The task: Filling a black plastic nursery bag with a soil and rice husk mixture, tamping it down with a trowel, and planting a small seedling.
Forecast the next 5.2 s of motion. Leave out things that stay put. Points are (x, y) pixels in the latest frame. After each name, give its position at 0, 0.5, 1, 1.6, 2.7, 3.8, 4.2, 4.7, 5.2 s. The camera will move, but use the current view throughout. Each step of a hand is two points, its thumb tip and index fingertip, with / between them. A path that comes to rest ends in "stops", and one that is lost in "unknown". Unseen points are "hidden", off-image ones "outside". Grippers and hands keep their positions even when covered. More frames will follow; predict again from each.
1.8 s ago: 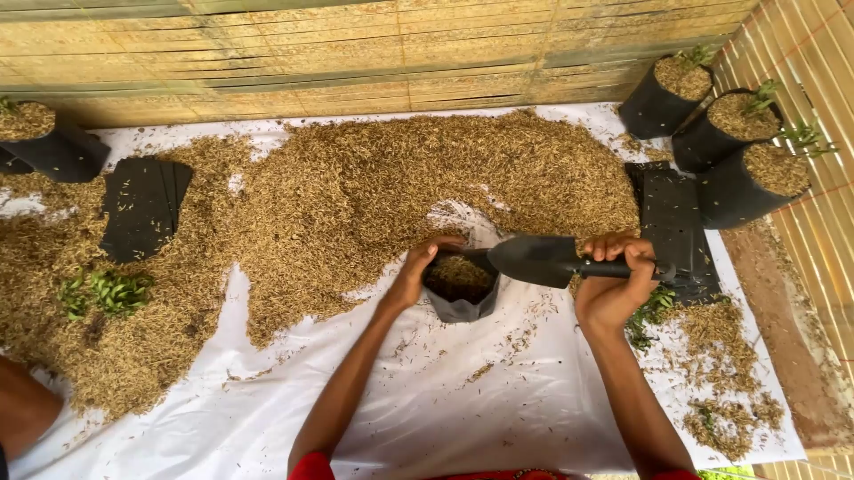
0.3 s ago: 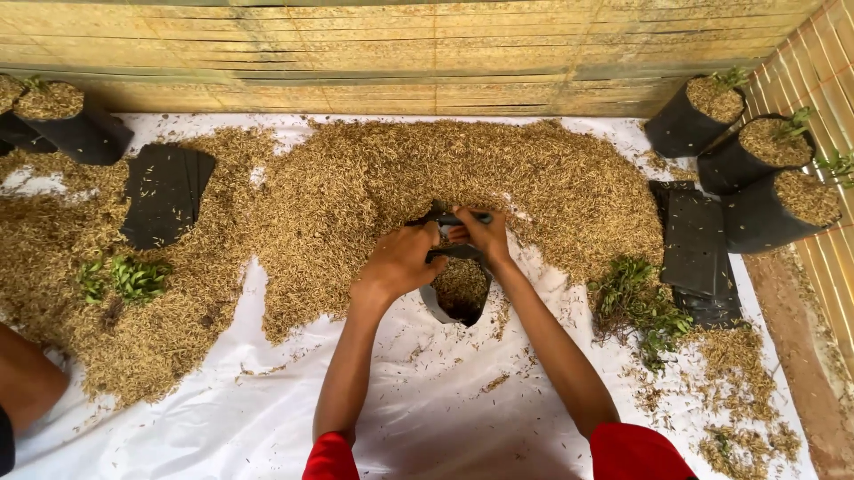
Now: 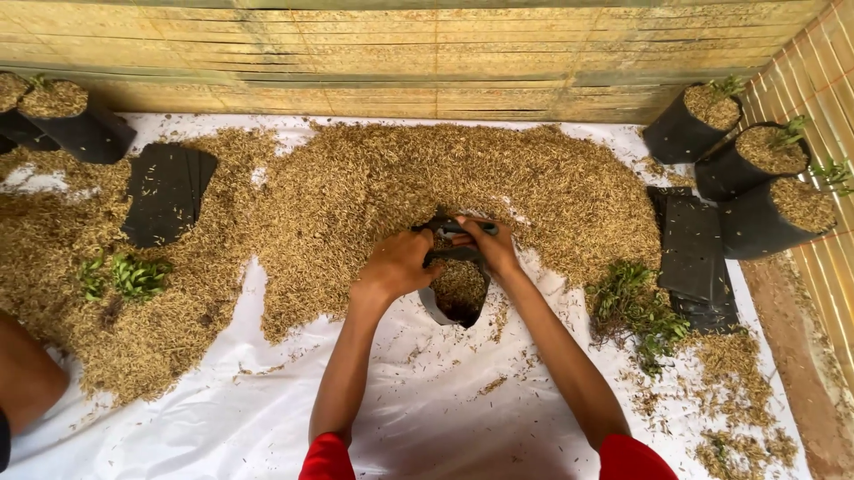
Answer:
black garden trowel: (448, 227) (499, 230) (517, 285) (512, 284) (543, 283) (527, 275) (515, 261) (502, 271) (497, 271)
open black plastic nursery bag: (456, 288) (451, 284) (453, 287) (453, 290) (499, 295) (498, 301) (499, 298) (497, 302) (495, 304)
left hand: (433, 272)/(424, 253) (437, 252)/(434, 254) (427, 273)/(417, 273) (423, 272)/(408, 278) (466, 247)/(504, 244) (481, 260)/(509, 260) (481, 256)/(508, 258) (474, 261)/(494, 273) (468, 263)/(488, 271)
right hand: (457, 218)/(458, 218) (541, 232)/(534, 231) (565, 280)/(553, 279) (556, 287)/(546, 284) (546, 258)/(539, 287) (517, 239)/(531, 279) (501, 221)/(513, 259) (475, 239)/(493, 271) (471, 242)/(490, 270)

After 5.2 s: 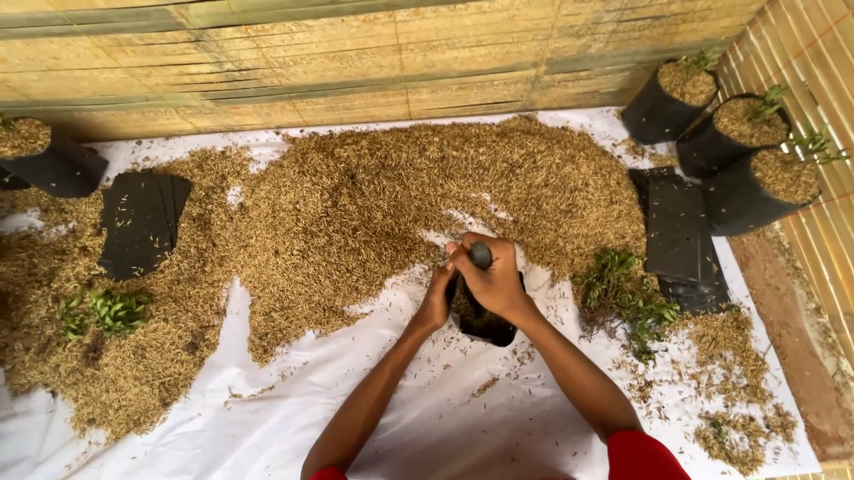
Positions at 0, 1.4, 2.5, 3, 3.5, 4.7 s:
black garden trowel: (476, 275) (482, 297) (492, 291) (493, 299) (481, 280) (486, 257)
left hand: (454, 266)/(475, 272) (461, 255)/(478, 261) (459, 254)/(481, 258) (466, 261)/(492, 265) (466, 266)/(484, 269) (552, 421)/(555, 394)
right hand: (448, 247)/(470, 273) (453, 269)/(471, 301) (469, 259)/(484, 290) (464, 272)/(481, 300) (456, 251)/(475, 280) (454, 216)/(478, 241)

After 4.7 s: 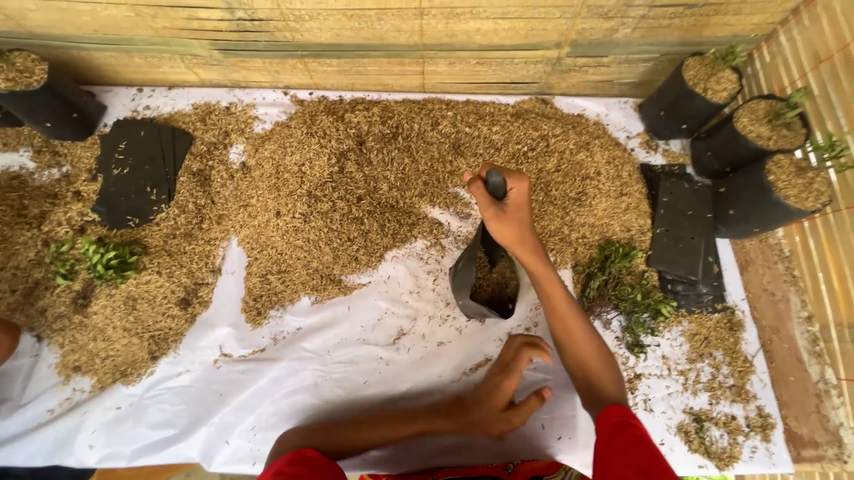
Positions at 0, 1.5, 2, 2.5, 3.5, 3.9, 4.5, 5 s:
black garden trowel: (494, 224) (491, 247) (482, 251) (479, 251) (513, 241) (526, 246) (608, 219) (579, 286)
left hand: (546, 389)/(551, 363) (472, 241)/(486, 226) (461, 247)/(481, 247) (458, 245)/(480, 242) (465, 244)/(498, 234) (465, 245)/(497, 234) (469, 239)/(497, 231) (462, 244)/(491, 238)
right hand: (464, 178)/(488, 207) (477, 208)/(491, 246) (454, 213)/(471, 249) (456, 215)/(475, 249) (500, 199)/(509, 231) (527, 205)/(533, 249) (687, 193)/(661, 203) (608, 304)/(607, 294)

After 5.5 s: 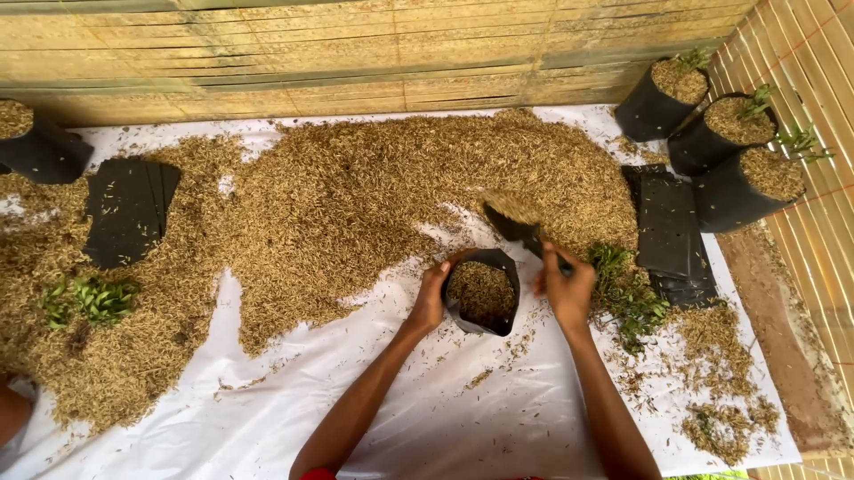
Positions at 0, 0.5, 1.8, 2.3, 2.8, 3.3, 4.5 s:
black garden trowel: (527, 235) (461, 204) (531, 304) (535, 305) (514, 276) (481, 267) (495, 273)
left hand: (459, 254)/(487, 259) (451, 255)/(473, 249) (435, 266)/(461, 245) (439, 268)/(467, 247) (453, 264)/(485, 248) (448, 259)/(472, 246) (462, 248)/(476, 249)
right hand: (548, 246)/(541, 247) (469, 218)/(468, 206) (575, 327)/(568, 307) (576, 337)/(574, 312) (507, 262)/(500, 268) (457, 243)/(471, 272) (478, 240)/(491, 279)

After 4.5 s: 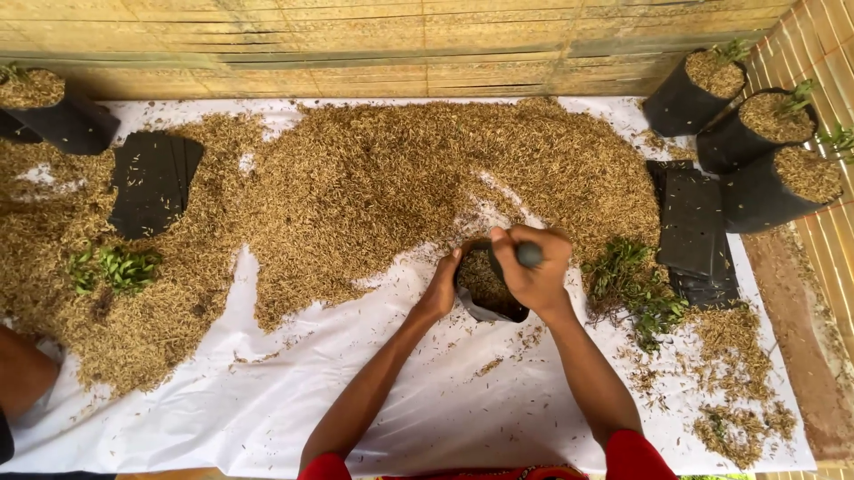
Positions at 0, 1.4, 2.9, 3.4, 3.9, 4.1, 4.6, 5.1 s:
black garden trowel: (512, 263) (498, 199) (556, 229) (531, 259) (540, 273) (520, 269) (502, 253) (495, 262)
open black plastic nursery bag: (491, 281) (497, 282) (475, 239) (487, 261) (489, 275) stops
left hand: (479, 238)/(493, 239) (467, 261)/(485, 237) (446, 195)/(453, 190) (450, 217)/(479, 217) (462, 234)/(480, 239) (465, 233)/(484, 243) (468, 222)/(493, 240) (461, 232)/(477, 241)
right hand: (496, 230)/(508, 269) (514, 216)/(518, 209) (617, 237)/(600, 233) (586, 261)/(575, 259) (579, 244)/(576, 263) (522, 225)/(523, 260) (494, 223)/(508, 261) (477, 238)/(497, 272)

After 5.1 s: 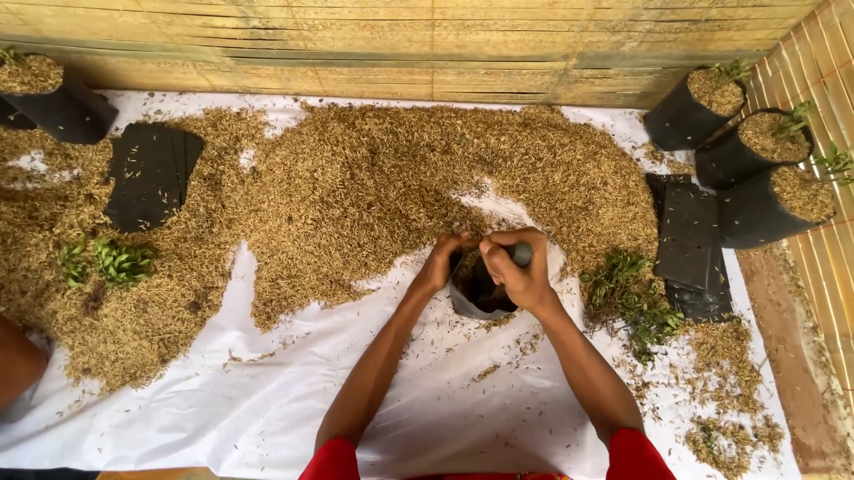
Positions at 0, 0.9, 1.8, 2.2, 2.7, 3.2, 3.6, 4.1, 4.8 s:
black garden trowel: (499, 268) (489, 248) (519, 275) (509, 262) (499, 263) (503, 260) (516, 265) (505, 258) (509, 265)
left hand: (464, 235)/(479, 244) (465, 238)/(476, 249) (473, 235)/(488, 245) (479, 236)/(492, 245) (472, 238)/(481, 244) (477, 234)/(489, 243) (468, 231)/(493, 235) (444, 216)/(479, 224) (467, 226)/(473, 231)
right hand: (483, 243)/(501, 278) (469, 218)/(484, 248) (518, 242)/(520, 281) (494, 225)/(505, 261) (491, 225)/(496, 264) (497, 224)/(501, 261) (524, 230)/(523, 271) (516, 219)/(511, 258) (523, 230)/(515, 265)

